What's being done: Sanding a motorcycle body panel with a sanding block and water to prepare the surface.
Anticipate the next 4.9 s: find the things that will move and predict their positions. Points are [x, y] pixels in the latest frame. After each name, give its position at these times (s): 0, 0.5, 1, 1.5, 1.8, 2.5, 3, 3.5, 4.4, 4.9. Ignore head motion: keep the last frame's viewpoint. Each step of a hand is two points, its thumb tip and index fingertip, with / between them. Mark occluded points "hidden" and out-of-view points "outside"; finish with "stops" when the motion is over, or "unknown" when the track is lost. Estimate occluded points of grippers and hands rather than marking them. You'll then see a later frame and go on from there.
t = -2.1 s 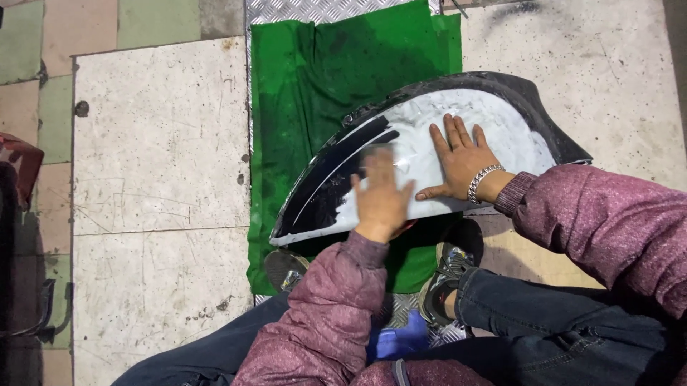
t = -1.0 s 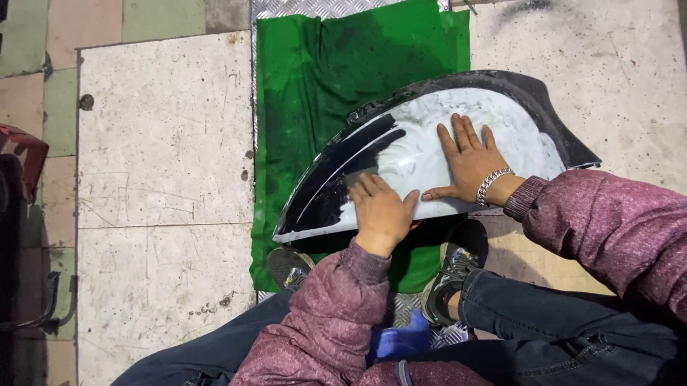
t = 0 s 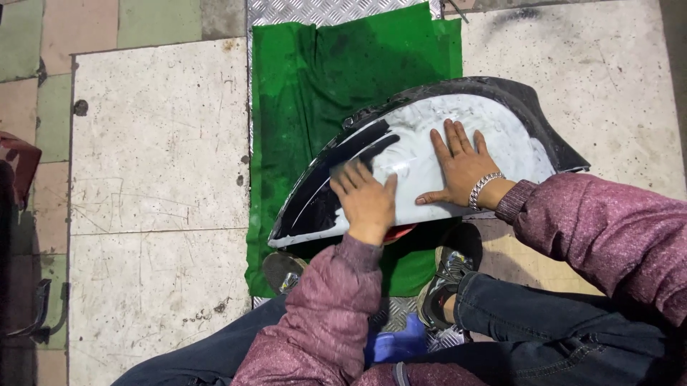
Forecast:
black and white motorcycle body panel: [428, 162] [428, 162] [428, 162] [428, 162] [434, 164] [442, 150] [439, 127] [431, 123] [418, 140] [434, 120]
small dark sanding block: [347, 173] [367, 153] [364, 186] [374, 211] [372, 208] hidden hidden hidden hidden [356, 193]
left hand: [395, 177]/[357, 165] [403, 164]/[377, 148] [421, 195]/[381, 179] [389, 217]/[388, 205] [382, 219]/[384, 212] [387, 225]/[393, 214] [370, 207]/[371, 202] [370, 201]/[365, 206] [370, 212]/[366, 207] [351, 194]/[347, 187]
right hand: [414, 204]/[433, 133] [415, 203]/[433, 133] [415, 204]/[432, 133] [413, 215]/[421, 149] [437, 230]/[406, 176] [437, 205]/[402, 149] [425, 172]/[405, 130] [453, 123]/[481, 120] [496, 190]/[491, 175] [478, 210]/[487, 183]

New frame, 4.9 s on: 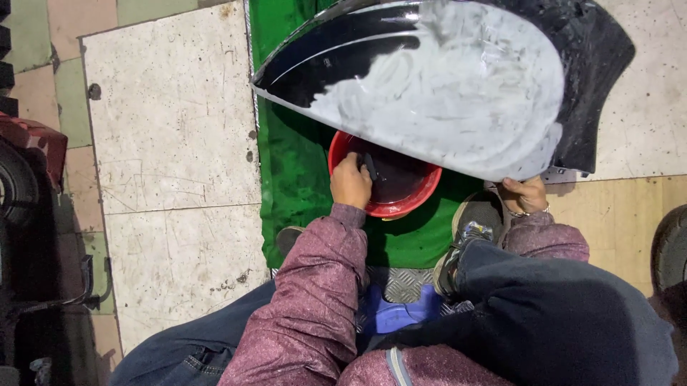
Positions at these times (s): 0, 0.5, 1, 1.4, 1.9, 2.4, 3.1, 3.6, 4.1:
black and white motorcycle body panel: [456, 77] [464, 79] [484, 75] [484, 77] [485, 70] [486, 77] [490, 75] [490, 75] [492, 95]
small dark sanding block: [368, 166] [381, 172] [380, 89] [334, 136] [389, 177] [387, 42] [386, 62] [386, 75] [308, 88]
left hand: [362, 168]/[358, 159] [378, 167]/[373, 158] [375, 91]/[379, 87] [325, 128]/[333, 121] [384, 175]/[389, 167] [364, 33]/[385, 16] [379, 174]/[383, 169] [369, 75]/[378, 59] [294, 87]/[297, 70]
right hand: [504, 179]/[516, 148] [500, 186]/[514, 156] [498, 191]/[505, 174] [493, 191]/[504, 168] [500, 194]/[509, 171] [497, 201]/[500, 194] [501, 198]/[509, 178] [496, 197]/[508, 175] [505, 207]/[509, 199]

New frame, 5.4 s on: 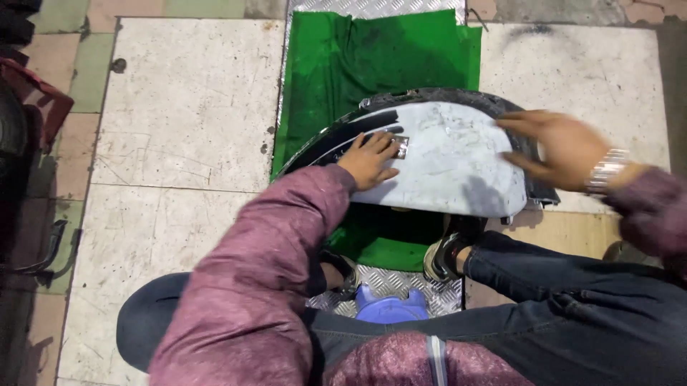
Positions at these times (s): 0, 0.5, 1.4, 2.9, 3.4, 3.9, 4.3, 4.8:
small dark sanding block: [396, 147] [385, 144] [382, 125] [398, 148] [400, 134] [402, 138] [406, 119] [396, 116]
left hand: [397, 172]/[399, 144] [353, 173]/[358, 140] [361, 184]/[357, 127] [361, 187]/[359, 127] [361, 187]/[358, 128] [361, 187]/[359, 128] [364, 193]/[357, 128] [373, 187]/[373, 128]
right hand: [498, 159]/[490, 125] [386, 188]/[372, 156] [383, 166]/[372, 132] [406, 180]/[389, 150] [401, 163]/[391, 137] [404, 173]/[393, 144] [412, 150]/[399, 122] [401, 156]/[390, 121]

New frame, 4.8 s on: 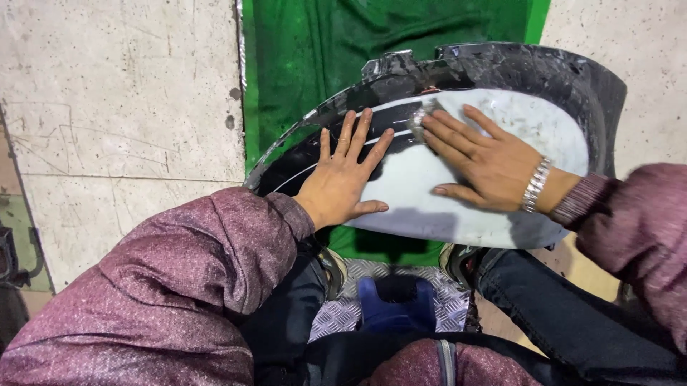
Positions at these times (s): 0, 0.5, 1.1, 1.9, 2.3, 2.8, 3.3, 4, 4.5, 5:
small dark sanding block: [430, 123] [444, 137] [442, 123] [428, 152] [429, 147] [422, 158] [439, 130] [447, 145] [431, 152] [440, 126]
right hand: [434, 195]/[419, 130] [437, 218]/[429, 145] [431, 196]/[429, 127] [417, 225]/[411, 157] [419, 212]/[409, 143] [412, 231]/[407, 164] [425, 190]/[424, 130] [450, 205]/[427, 148] [437, 219]/[412, 159] [438, 195]/[423, 132]

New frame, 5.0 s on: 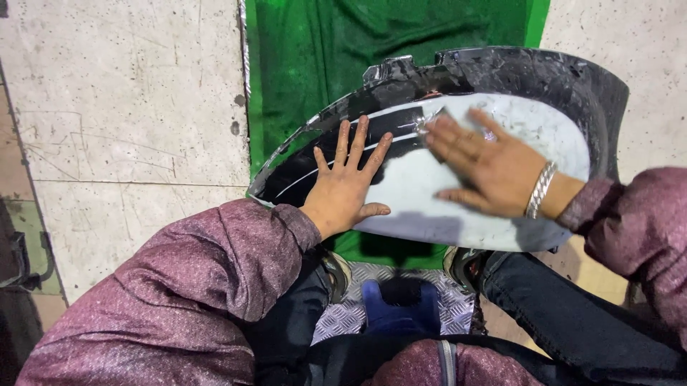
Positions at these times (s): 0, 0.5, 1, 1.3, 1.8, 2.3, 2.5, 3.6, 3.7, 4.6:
small dark sanding block: [438, 131] [448, 173] [455, 164] [452, 166] [444, 156] [442, 144] [442, 144] [458, 148] stops
right hand: [438, 199]/[422, 137] [465, 220]/[438, 196] [428, 234]/[420, 175] [455, 229]/[439, 178] [450, 216]/[427, 159] [453, 198]/[428, 144] [446, 179]/[435, 142] [446, 159]/[459, 139] [445, 160]/[444, 124] [442, 155]/[462, 144]

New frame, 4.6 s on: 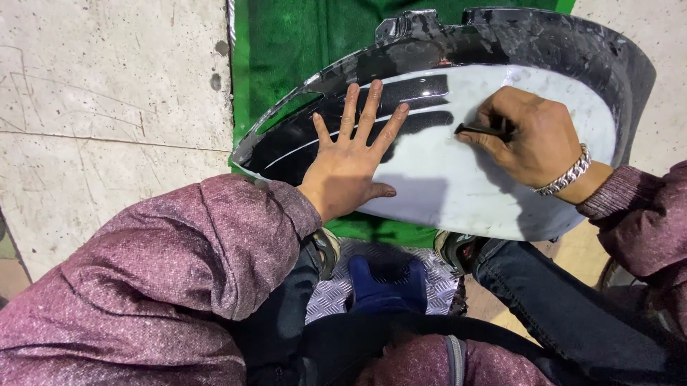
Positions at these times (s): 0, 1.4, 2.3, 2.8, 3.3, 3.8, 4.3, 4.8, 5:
small dark sanding block: [481, 131] [458, 105] [484, 122] [459, 108] [434, 93] [474, 118] [446, 103] [471, 119] [470, 115]
right hand: [462, 136]/[486, 125] [434, 107]/[473, 103] [464, 126]/[499, 124] [437, 111]/[475, 109] [415, 96]/[446, 90] [457, 132]/[486, 118] [422, 108]/[457, 104] [447, 132]/[479, 124] [447, 126]/[484, 122]

